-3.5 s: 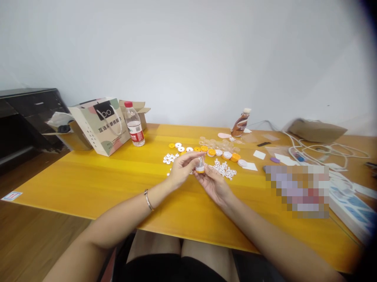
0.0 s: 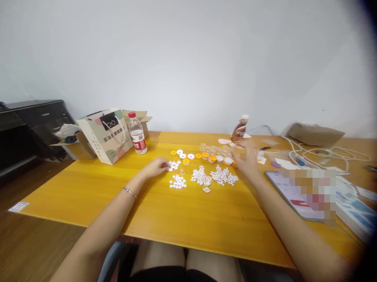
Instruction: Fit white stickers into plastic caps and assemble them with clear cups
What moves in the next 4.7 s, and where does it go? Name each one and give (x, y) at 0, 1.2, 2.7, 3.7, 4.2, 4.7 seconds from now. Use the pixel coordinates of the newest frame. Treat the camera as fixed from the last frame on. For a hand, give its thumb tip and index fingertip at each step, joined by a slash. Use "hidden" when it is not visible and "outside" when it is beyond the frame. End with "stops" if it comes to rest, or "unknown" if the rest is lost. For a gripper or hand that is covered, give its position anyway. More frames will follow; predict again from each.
orange plastic disc: (186, 161) (190, 163) (192, 190) stops
left hand: (169, 167)/(169, 167) (187, 165)/(187, 166) (185, 173)/(184, 175) (193, 191)/(192, 190) (191, 192)/(193, 191) (190, 192)/(194, 190)
right hand: (233, 150)/(236, 144) (219, 164)/(216, 161) (197, 198)/(192, 184) (195, 195)/(194, 186) stops

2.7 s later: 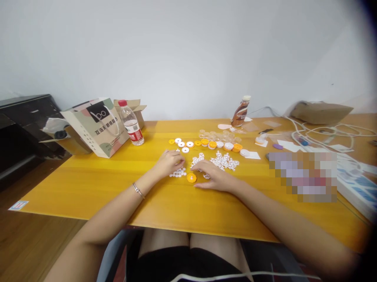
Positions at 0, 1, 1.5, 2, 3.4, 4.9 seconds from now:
orange plastic disc: (191, 178) (193, 178) (194, 178) (193, 178) (193, 178) (194, 168)
small white round piece: (191, 179) hidden hidden hidden hidden (193, 169)
left hand: (184, 162)/(183, 163) (193, 178)/(192, 178) (191, 180)/(193, 178) (190, 180)/(193, 177) (191, 177)/(190, 177) (170, 171)/(172, 169)
right hand: (197, 185)/(191, 172) (195, 182)/(193, 174) (195, 182)/(193, 175) (195, 183)/(193, 176) (195, 182)/(193, 180) (195, 172)/(194, 166)

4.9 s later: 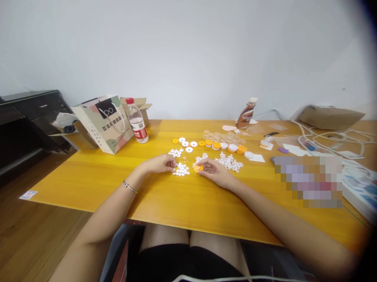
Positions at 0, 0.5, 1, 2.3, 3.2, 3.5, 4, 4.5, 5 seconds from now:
orange plastic disc: (199, 168) (197, 168) (198, 167) (201, 167) (194, 176) (193, 177) (194, 177) (200, 167) (228, 147)
small white round piece: (197, 168) (195, 169) hidden (199, 169) (192, 177) (192, 178) (192, 178) (200, 167) (228, 147)
left hand: (174, 170)/(176, 168) (182, 172)/(182, 170) (195, 169)/(195, 169) (175, 177)/(175, 177) (192, 171)/(193, 173) (193, 173)/(193, 173) (194, 173)/(192, 172) (195, 157)/(194, 158) (211, 145)/(213, 137)
right hand: (199, 172)/(198, 166) (198, 173)/(196, 166) (197, 171)/(197, 164) (199, 170)/(200, 165) (193, 178)/(195, 170) (193, 178)/(195, 171) (193, 179)/(197, 171) (201, 170)/(200, 162) (225, 148)/(226, 142)

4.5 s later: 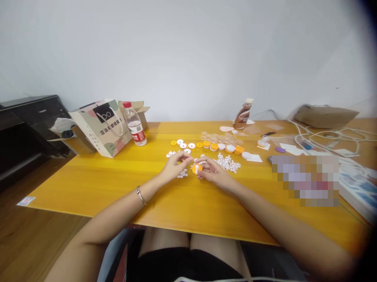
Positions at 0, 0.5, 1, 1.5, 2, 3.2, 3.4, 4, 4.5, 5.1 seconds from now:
orange plastic disc: (197, 168) (224, 148) (222, 150) (218, 152) (211, 156) (201, 166) (200, 167) (197, 174) hidden hidden
orange plastic disc: (206, 143) (206, 143) (206, 143) (200, 142) hidden (196, 142) stops
white plastic cap: (206, 146) (206, 146) (206, 146) (206, 146) (206, 143) (198, 165) (197, 166) (195, 173) (199, 183) (199, 183)
small white round piece: (197, 168) (224, 148) (222, 150) (218, 152) (212, 156) hidden hidden hidden hidden hidden
left hand: (192, 159)/(191, 160) (209, 147)/(210, 139) (203, 144)/(204, 142) (201, 144)/(200, 142) (207, 145)/(206, 145) (200, 170)/(200, 162) (200, 172)/(198, 165) (198, 179)/(199, 173) (196, 170)/(196, 166) (194, 168)/(193, 169)
right hand: (197, 172)/(197, 164) (221, 150)/(222, 143) (219, 152)/(220, 145) (216, 154)/(217, 148) (210, 161)/(211, 152) (198, 171)/(200, 164) (198, 173)/(199, 166) (200, 179)/(199, 170) (209, 163)/(208, 161) (211, 159)/(213, 162)

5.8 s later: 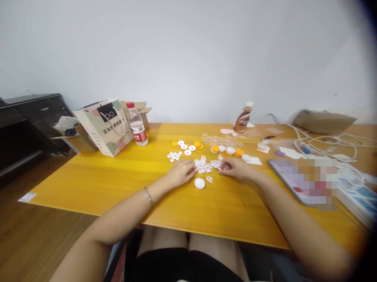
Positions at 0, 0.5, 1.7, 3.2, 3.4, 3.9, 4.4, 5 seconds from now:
white cut-out sticker: (220, 166) (216, 156) (198, 165) (196, 167) (196, 165) (197, 166) (204, 160) (201, 160)
left hand: (196, 170)/(194, 172) (192, 167)/(200, 162) (197, 165)/(199, 162) (194, 168)/(203, 164) (194, 167)/(200, 162) (196, 168)/(202, 163) (198, 173)/(204, 169) (199, 173)/(201, 174)
right hand: (218, 172)/(223, 170) (217, 158)/(221, 159) (200, 164)/(198, 165) (199, 166)/(197, 166) (199, 168)/(197, 166) (200, 166)/(200, 168) (205, 158)/(209, 161) (204, 160)/(204, 156)

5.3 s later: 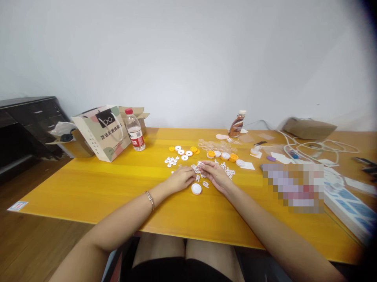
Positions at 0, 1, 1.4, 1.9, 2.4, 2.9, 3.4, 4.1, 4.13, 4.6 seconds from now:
white cut-out sticker: (200, 164) (200, 166) (202, 166) (200, 170) (199, 172) (198, 174) (197, 172) (195, 162) (195, 164) (196, 169)
small white sticker piece: hidden (197, 168) (192, 169) (189, 168) (194, 171) (195, 174) (196, 172) (194, 162) (194, 164) (195, 169)
left hand: (196, 179)/(197, 180) (195, 171)/(198, 172) (189, 168)/(196, 168) (189, 170)/(192, 165) (195, 174)/(198, 171) (196, 177)/(200, 172) (196, 176)/(200, 169) (196, 164)/(197, 160) (197, 165)/(197, 161) (198, 169)/(199, 167)
right hand: (201, 165)/(202, 163) (203, 163)/(202, 164) (200, 168)/(200, 165) (200, 172)/(198, 168) (198, 175)/(197, 171) (198, 176)/(197, 173) (199, 173)/(198, 172) (197, 165)/(198, 163) (197, 166)/(199, 164) (200, 169)/(200, 169)

